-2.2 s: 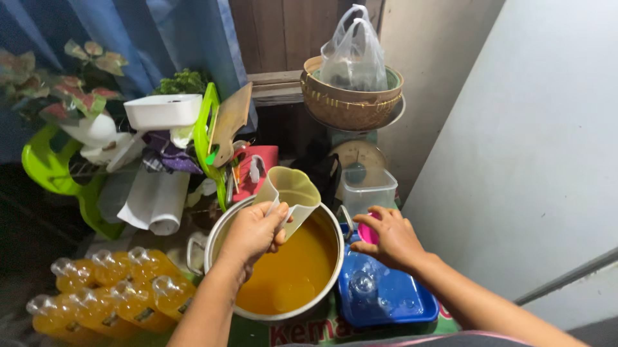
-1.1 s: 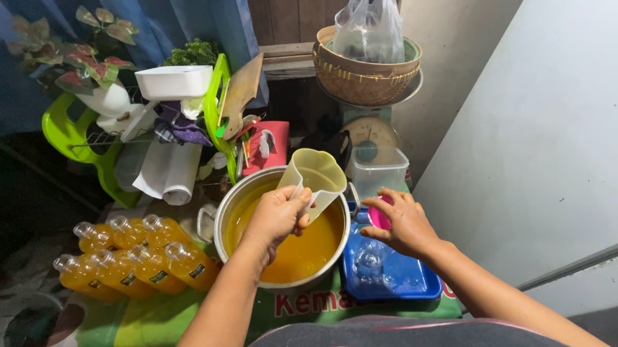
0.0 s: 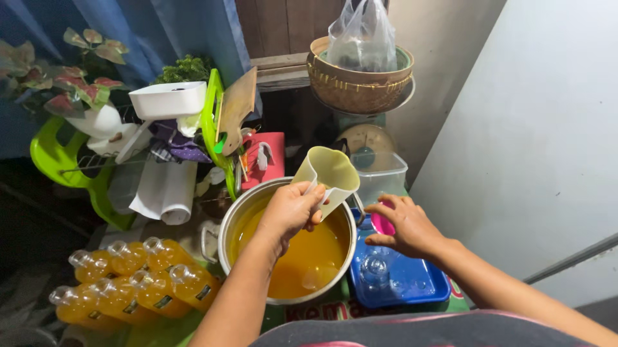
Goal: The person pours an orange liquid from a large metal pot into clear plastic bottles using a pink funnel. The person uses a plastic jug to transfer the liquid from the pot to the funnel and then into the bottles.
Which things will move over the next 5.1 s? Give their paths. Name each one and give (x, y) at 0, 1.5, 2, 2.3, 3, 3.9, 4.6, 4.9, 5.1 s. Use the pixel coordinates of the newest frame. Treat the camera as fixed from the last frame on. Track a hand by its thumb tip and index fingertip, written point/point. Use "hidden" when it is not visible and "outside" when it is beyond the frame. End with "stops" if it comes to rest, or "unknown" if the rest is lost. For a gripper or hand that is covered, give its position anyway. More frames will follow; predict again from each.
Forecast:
translucent plastic measuring jug: (325, 179) (285, 213) (276, 223) (276, 229) (277, 241) (318, 227) (341, 200) (347, 196) (352, 195)
pink plastic funnel: (384, 219) (399, 215) (399, 215) (400, 216) (401, 215) (401, 213) stops
left hand: (324, 187)/(326, 203) (288, 233)/(285, 238) (290, 242)/(288, 244) (288, 252)/(288, 250) (290, 263)/(292, 262) (299, 222)/(300, 237) (323, 183)/(322, 194) (337, 177)/(333, 181) (344, 173)/(339, 174)
right hand: (368, 244)/(367, 211) (425, 214)/(422, 220) (425, 213)/(421, 218) (426, 215)/(423, 221) (426, 217)/(425, 224) (428, 214)/(426, 223) (425, 211)/(424, 220) stops

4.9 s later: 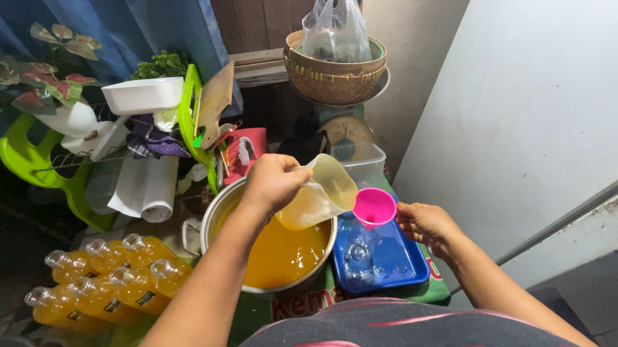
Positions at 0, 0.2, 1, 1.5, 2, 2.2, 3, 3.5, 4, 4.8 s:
translucent plastic measuring jug: (319, 193) (324, 192) (324, 188) (325, 184) (332, 182) (337, 183) stops
left hand: (309, 173)/(305, 178) (315, 170)/(311, 171) (322, 161)/(316, 163) (322, 160)/(319, 160) (332, 157)/(327, 157) (337, 157)/(333, 156) (334, 160)/(334, 158) (336, 161)/(335, 160) stops

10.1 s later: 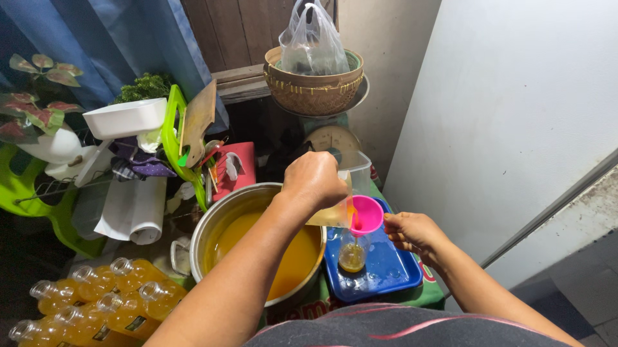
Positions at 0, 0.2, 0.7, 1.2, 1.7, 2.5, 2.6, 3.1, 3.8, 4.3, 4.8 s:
translucent plastic measuring jug: (327, 204) (328, 205) (327, 204) (327, 203) (328, 202) (325, 200) (325, 199) (324, 189) (326, 195) (259, 235) (236, 262)
left hand: (334, 183)/(328, 182) (335, 182)/(328, 182) (337, 183)/(330, 182) (338, 184)/(332, 183) (341, 186)/(334, 184) (344, 186)/(337, 186) (343, 186)/(337, 186) (347, 195)/(346, 193) (326, 186)/(323, 182) (243, 224)/(241, 231) (222, 255)/(218, 260)
right hand: (385, 216)/(386, 227) (385, 216)/(386, 227) (385, 215)/(386, 227) (385, 215)/(386, 227) (385, 216)/(386, 226) (383, 216)/(385, 227) (383, 216)/(385, 227) (383, 216)/(385, 228) (385, 219)/(386, 229) (387, 213)/(389, 213) (301, 265)/(297, 238)

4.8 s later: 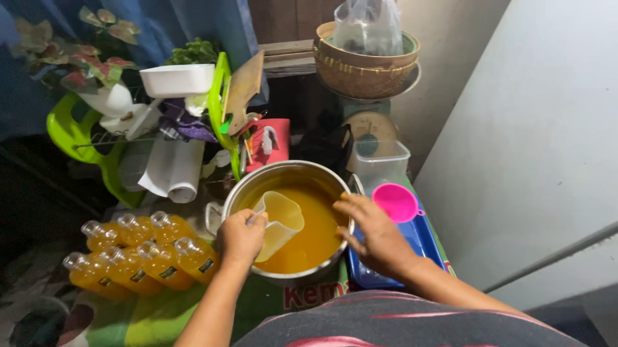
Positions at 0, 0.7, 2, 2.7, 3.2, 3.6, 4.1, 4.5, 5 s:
left hand: (265, 214)/(259, 219) (276, 220)/(268, 219) (287, 236)/(285, 237) (276, 227)/(273, 228) stops
right hand: (341, 233)/(339, 206) (330, 262)/(336, 234) (327, 250)/(333, 242) (325, 255)/(330, 247) (327, 253)/(330, 238) (322, 239)/(326, 235) (322, 238)/(326, 233) (320, 239)/(325, 236) (319, 245)/(323, 238)

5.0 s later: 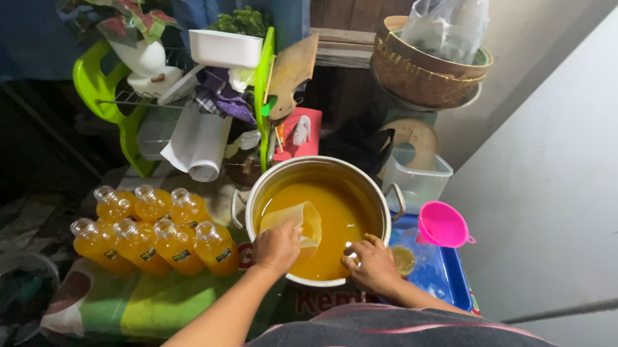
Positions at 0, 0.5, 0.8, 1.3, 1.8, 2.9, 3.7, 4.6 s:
translucent plastic measuring jug: (294, 225) (318, 214) (331, 204) (358, 198) (367, 183) (396, 188) (413, 191) (411, 190)
pink plastic funnel: (442, 225) (442, 225) (442, 225) (429, 221) (429, 221) (434, 218) stops
left hand: (300, 230)/(294, 230) (302, 205)/(298, 213) (314, 192)/(309, 202) (339, 187)/(331, 198) (350, 167)/(340, 181) (403, 161)/(385, 163) (430, 164)/(410, 165) (428, 164)/(414, 166)
right hand: (344, 259)/(347, 251) (450, 215)/(444, 211) (478, 231)/(479, 228) (467, 228)/(459, 229) (458, 228)/(455, 227) (466, 226)/(458, 224) stops

